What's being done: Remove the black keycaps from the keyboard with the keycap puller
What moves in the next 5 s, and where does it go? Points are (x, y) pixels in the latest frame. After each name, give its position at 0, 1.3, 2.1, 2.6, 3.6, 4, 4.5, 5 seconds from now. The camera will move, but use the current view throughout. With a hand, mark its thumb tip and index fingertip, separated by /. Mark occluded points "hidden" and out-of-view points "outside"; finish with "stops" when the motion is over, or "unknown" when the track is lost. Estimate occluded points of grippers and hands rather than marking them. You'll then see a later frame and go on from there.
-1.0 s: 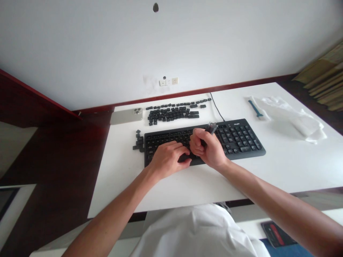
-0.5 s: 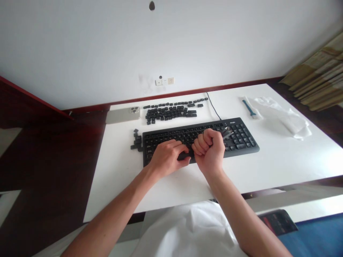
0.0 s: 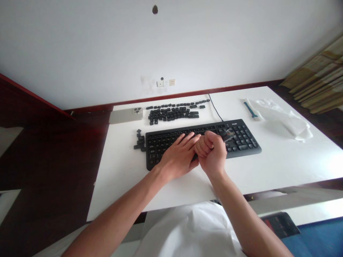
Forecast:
keycap puller: (225, 137) (238, 102) (208, 117) (206, 119) (204, 120) stops
long black spacebar keycap: hidden hidden hidden hidden hidden hidden (169, 160) (177, 125)
left hand: (201, 160)/(202, 143) (186, 159)/(183, 156) (188, 159)/(187, 155) (189, 159)/(188, 154) (189, 161)/(192, 156) (182, 163)/(182, 151) (173, 159)/(174, 157) (166, 129)/(166, 131)
right hand: (205, 132)/(213, 148) (215, 101)/(228, 115) (203, 120)/(213, 124) (201, 122)/(210, 125) (200, 123)/(208, 125) stops

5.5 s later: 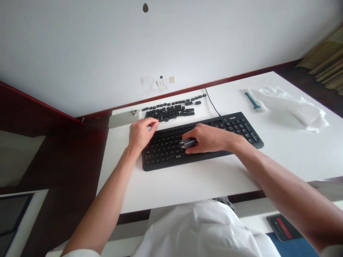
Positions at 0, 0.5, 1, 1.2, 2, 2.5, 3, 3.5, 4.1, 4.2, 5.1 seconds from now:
keycap puller: (189, 143) (185, 149) (186, 115) (175, 117) (170, 121) (165, 123) (165, 122) (165, 122) (164, 125) (164, 126) (166, 123)
long black spacebar keycap: (167, 120) (164, 121) (168, 125) (165, 125) (165, 123) (162, 123) (163, 123) (164, 124) (159, 127) (159, 127) (161, 124)
left hand: (157, 123)/(159, 123) (156, 123)/(158, 123) (160, 126)/(161, 127) (160, 127)/(161, 128) (145, 120)/(146, 121) (149, 121)/(151, 122) (155, 125)/(157, 125) (154, 125)/(157, 125) (147, 124)/(149, 127) (138, 120)/(141, 121) (147, 127)/(146, 126)
right hand: (188, 151)/(193, 150) (186, 153)/(188, 153) (179, 119)/(182, 117) (172, 124)/(173, 122) (173, 124)/(169, 121) (170, 123)/(166, 122) (169, 122)/(167, 121) (169, 122)/(166, 121) (170, 125)/(165, 125) (169, 125)/(163, 125) (172, 123)/(167, 123)

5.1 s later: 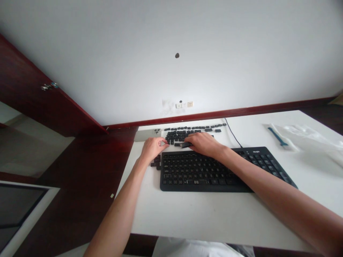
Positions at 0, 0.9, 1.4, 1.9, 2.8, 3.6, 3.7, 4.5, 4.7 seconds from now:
keycap puller: (186, 144) (187, 145) (187, 145) (187, 144) (187, 144) (186, 144) (186, 144) (219, 141) (218, 141)
long black spacebar keycap: (182, 145) hidden hidden hidden hidden hidden hidden (208, 143) (208, 143)
left hand: (168, 145)/(167, 144) (171, 146)/(171, 145) (170, 145)/(169, 144) (168, 143)/(167, 137) (169, 144)/(169, 138) (170, 145)/(169, 140) (170, 145)/(169, 141) (171, 144)/(170, 142) (172, 144)/(168, 145)
right hand: (192, 145)/(187, 144) (192, 145)/(187, 143) (192, 145)/(187, 143) (193, 144)/(187, 142) (192, 144)/(187, 142) (191, 145)/(186, 142) (191, 145)/(187, 143) (218, 144)/(216, 143) (217, 144)/(216, 142)

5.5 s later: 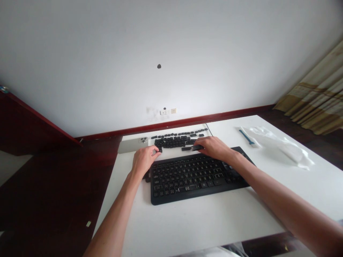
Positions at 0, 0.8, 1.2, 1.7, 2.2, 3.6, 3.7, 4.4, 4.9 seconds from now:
keycap puller: (197, 147) (193, 148) (196, 147) (195, 145) (191, 150) (175, 152) (175, 152) (177, 153) (184, 150)
long black spacebar keycap: (189, 148) (187, 149) (186, 149) (186, 147) (181, 152) (167, 153) (167, 152) (167, 152) (174, 150)
left hand: (160, 153)/(158, 152) (181, 156)/(183, 151) (184, 156)/(183, 151) (184, 154)/(183, 148) (180, 159)/(178, 155) (167, 159)/(162, 155) (167, 159)/(162, 155) (168, 159)/(163, 156) (177, 157)/(171, 155)
right hand: (200, 150)/(195, 148) (196, 149)/(191, 148) (197, 149)/(194, 148) (196, 147)/(193, 145) (195, 151)/(188, 150) (179, 153)/(172, 151) (179, 153)/(172, 151) (181, 154)/(173, 150) (190, 151)/(181, 149)

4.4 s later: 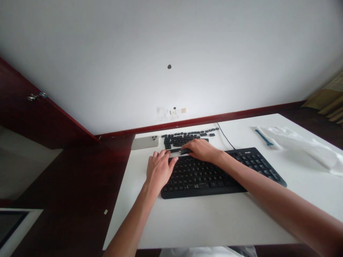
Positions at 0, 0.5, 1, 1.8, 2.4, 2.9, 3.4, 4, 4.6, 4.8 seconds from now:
keycap puller: (185, 151) (193, 149) (194, 149) (192, 148) (205, 147) (206, 145) (216, 145) (216, 142) (209, 145) (203, 145)
long black spacebar keycap: (176, 150) (182, 149) (183, 146) (182, 145) (194, 146) (195, 143) (202, 144) (203, 142) (198, 145) (192, 146)
left hand: (177, 157)/(172, 154) (186, 155)/(180, 153) (185, 153)/(179, 149) (185, 153)/(178, 148) (200, 153)/(192, 151) (199, 151)/(191, 147) (211, 152)/(201, 150) (211, 149)/(202, 146) (203, 154)/(196, 151) (196, 154)/(189, 149)
right hand: (190, 152)/(181, 148) (199, 151)/(190, 148) (198, 149)/(189, 145) (197, 149)/(188, 144) (210, 148)/(205, 146) (209, 145)/(203, 142) (220, 147)/(216, 147) (220, 143)/(215, 143) (214, 147)/(208, 145) (207, 147)/(201, 144)

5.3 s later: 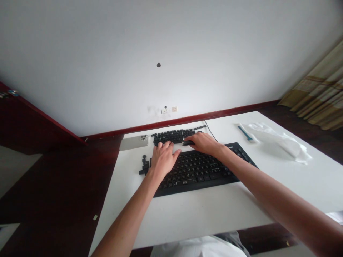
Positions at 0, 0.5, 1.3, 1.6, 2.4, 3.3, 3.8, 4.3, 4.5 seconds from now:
keycap puller: (188, 143) (180, 146) (174, 146) (174, 145) (177, 145) stops
long black spacebar keycap: (177, 142) (171, 148) (166, 147) (166, 146) (170, 147) (172, 146) stops
left hand: (180, 149)/(175, 144) (174, 156)/(167, 153) (166, 154)/(162, 151) (166, 153)/(161, 151) (161, 145)/(164, 144) (158, 143)/(163, 140) (159, 145)/(157, 139) stops
right hand: (192, 144)/(185, 139) (184, 148)/(180, 146) (177, 147)/(173, 145) (177, 146)/(173, 144) (180, 147)/(178, 145) stops

